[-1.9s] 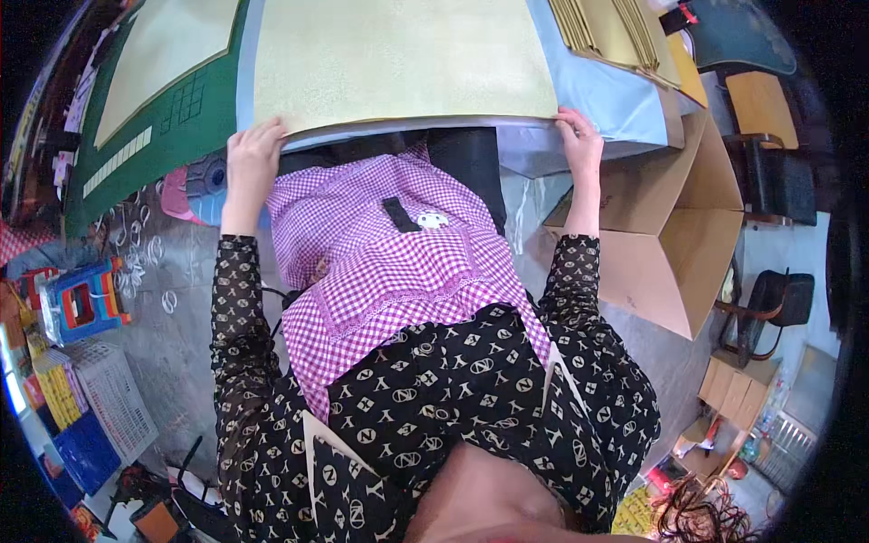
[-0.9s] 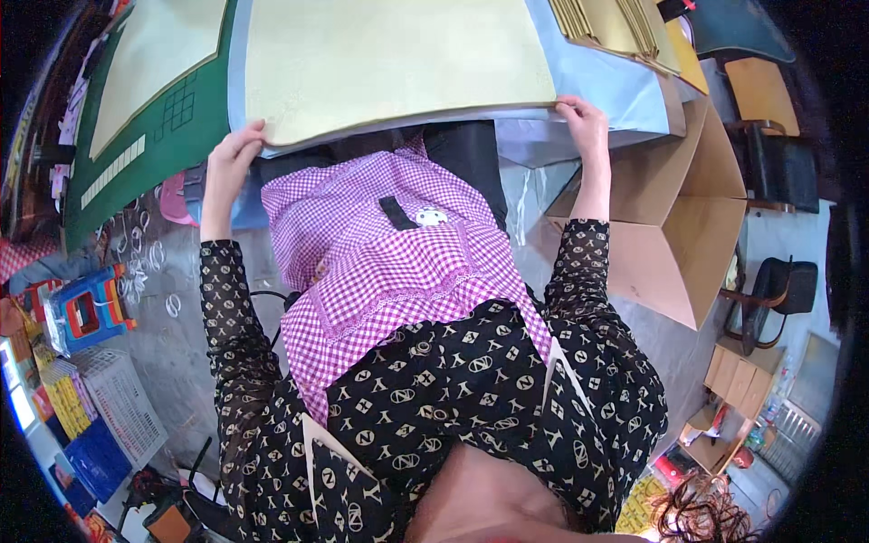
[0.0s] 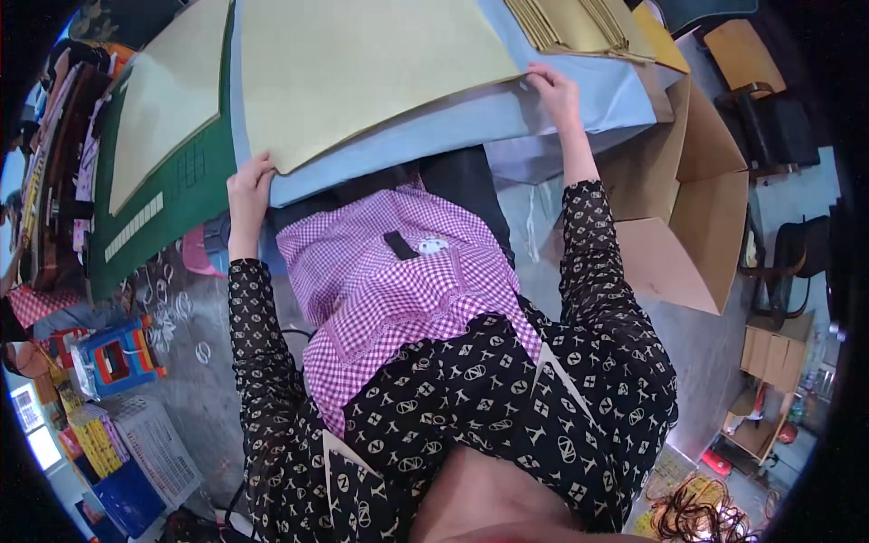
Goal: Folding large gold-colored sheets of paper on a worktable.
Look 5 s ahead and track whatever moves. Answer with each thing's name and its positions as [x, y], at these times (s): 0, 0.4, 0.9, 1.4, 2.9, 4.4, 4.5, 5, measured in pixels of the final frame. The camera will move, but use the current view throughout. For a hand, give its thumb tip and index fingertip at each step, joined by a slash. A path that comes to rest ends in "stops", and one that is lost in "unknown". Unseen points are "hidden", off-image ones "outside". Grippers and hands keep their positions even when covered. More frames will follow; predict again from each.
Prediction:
large gold paper sheet with pale yellow back: [369, 57] [376, 88] [380, 92] [377, 98] [376, 101] [374, 97] [370, 99] [374, 109]
left hand: [269, 170]/[268, 164] [271, 185]/[270, 174] [272, 184]/[271, 172] [268, 185]/[269, 174] [370, 192]/[343, 161] [380, 173]/[358, 141] [419, 164]/[399, 125] [378, 180]/[351, 146]
right hand: [530, 78]/[528, 72] [537, 108]/[532, 99] [333, 209]/[329, 161] [383, 185]/[391, 139] [480, 132]/[491, 109] [421, 118]/[425, 90] [404, 120]/[409, 95] [431, 133]/[435, 107]

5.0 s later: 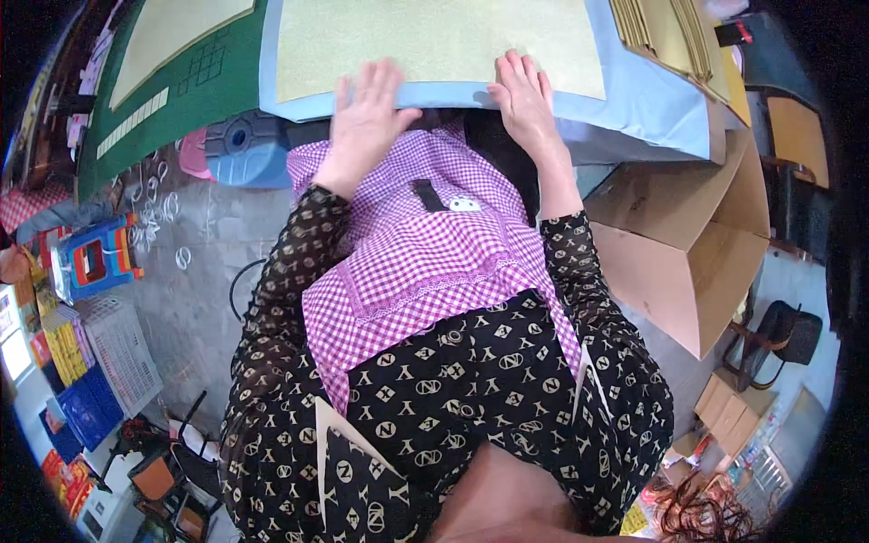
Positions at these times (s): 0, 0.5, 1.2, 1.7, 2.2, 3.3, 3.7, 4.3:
large gold paper sheet with pale yellow back: [437, 38] [441, 22] outside outside outside outside outside outside
left hand: [418, 114]/[400, 70] [311, 107]/[286, 80] [312, 106]/[293, 80] [317, 95]/[301, 80] [315, 98]/[303, 76] [307, 120]/[301, 96] [299, 119]/[303, 99] [289, 96]/[286, 95]
right hand: [493, 83]/[503, 57] [524, 88]/[538, 64] [501, 97]/[523, 63] [552, 98]/[572, 75] [554, 103]/[574, 80] [576, 121]/[576, 100] [578, 121]/[578, 106] [593, 113]/[591, 99]

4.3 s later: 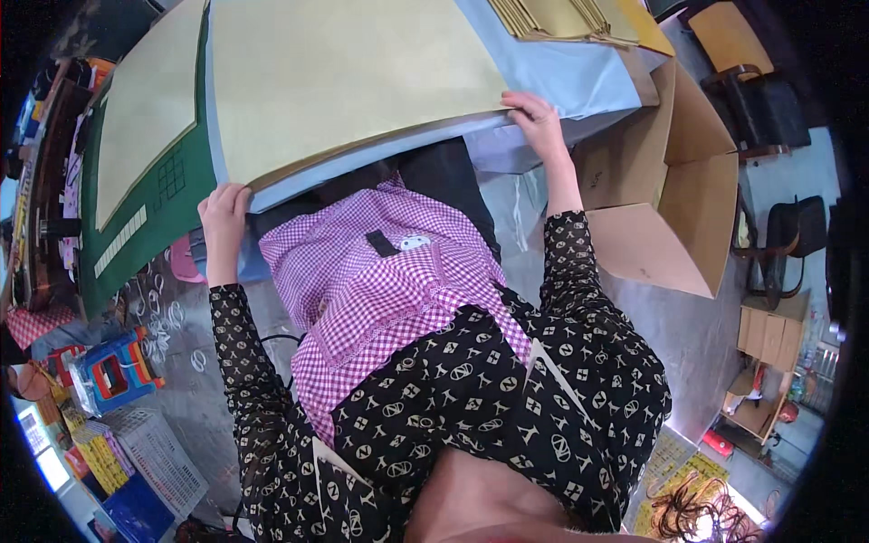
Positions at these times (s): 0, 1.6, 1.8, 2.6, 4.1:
large gold paper sheet with pale yellow back: [345, 62] [328, 38] [331, 43] [345, 49] [313, 23]
left hand: [246, 191]/[244, 191] [206, 220]/[207, 212] [198, 226]/[198, 216] [170, 247]/[170, 235] [109, 265]/[126, 260]
right hand: [513, 114]/[506, 101] [558, 87]/[552, 80] [565, 88]/[561, 80] [609, 96]/[601, 82] [663, 67]/[651, 58]

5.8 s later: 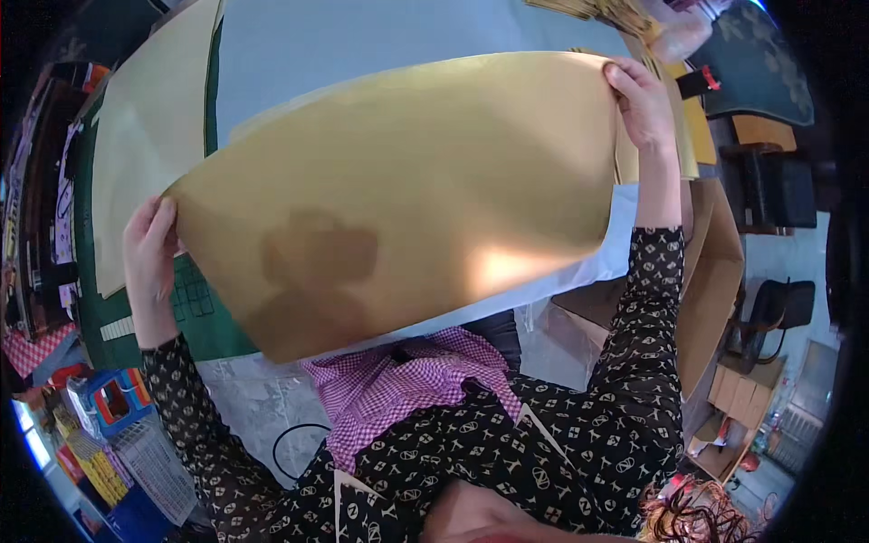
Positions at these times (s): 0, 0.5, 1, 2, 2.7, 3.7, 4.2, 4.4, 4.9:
large gold paper sheet with pale yellow back: [414, 198] [390, 191] [384, 191] [371, 201] [388, 181] [389, 182] [389, 181] [387, 182] [373, 193]
left hand: [167, 201]/[178, 194] [219, 149]/[226, 154] [221, 158]/[226, 166] [215, 163]/[215, 169] [212, 162]/[212, 165] [210, 166]/[212, 169] [212, 166]/[213, 169] [213, 167]/[212, 172] [224, 155]/[222, 161]
right hand: [608, 68]/[600, 64] [530, 64]/[527, 66] [525, 72]/[523, 74] [524, 71]/[524, 71] [529, 72]/[528, 69] [527, 72]/[527, 70] [527, 70]/[529, 69] [528, 71]/[530, 69] [541, 72]/[542, 72]

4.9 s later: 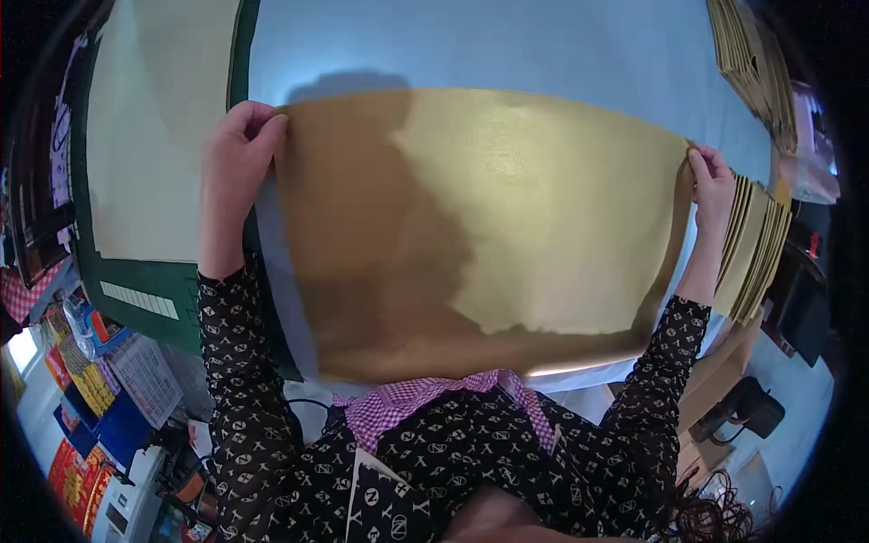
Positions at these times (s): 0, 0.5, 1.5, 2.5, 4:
large gold paper sheet with pale yellow back: [482, 231] [486, 233] [488, 230] [533, 221] [516, 212]
left hand: [282, 115]/[278, 120] [283, 116]/[276, 122] [283, 112]/[277, 116] [263, 113]/[262, 117] [316, 95]/[315, 75]
right hand: [695, 149]/[694, 146] [696, 150]/[696, 148] [699, 155]/[699, 152] [689, 149]/[690, 145] [363, 153]/[373, 125]

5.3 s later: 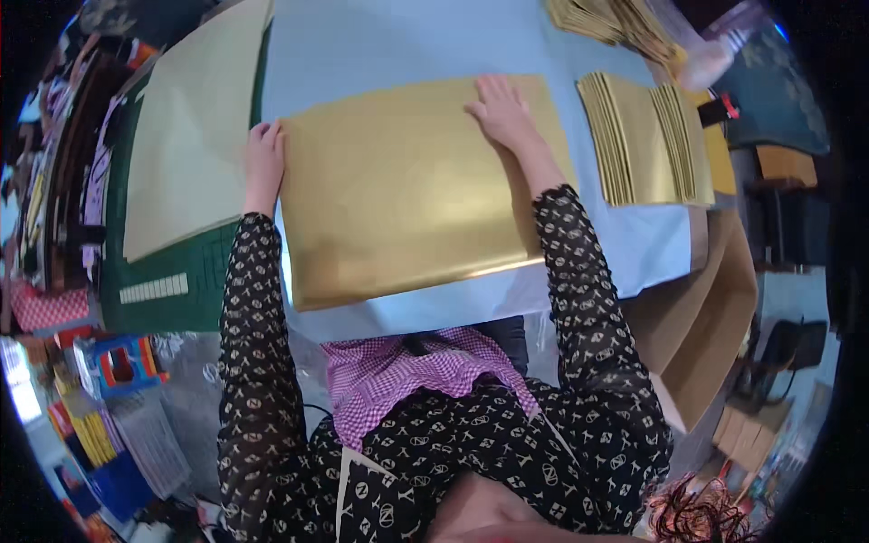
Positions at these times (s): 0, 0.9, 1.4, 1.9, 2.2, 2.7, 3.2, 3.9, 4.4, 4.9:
left hand: [280, 131]/[276, 122] [445, 129]/[423, 101] [313, 129]/[286, 114] [321, 134]/[299, 116] [447, 192]/[414, 158] [346, 229]/[313, 198] [280, 145]/[267, 144] [281, 151]/[267, 139] [277, 150]/[262, 135] [273, 141]/[254, 125]

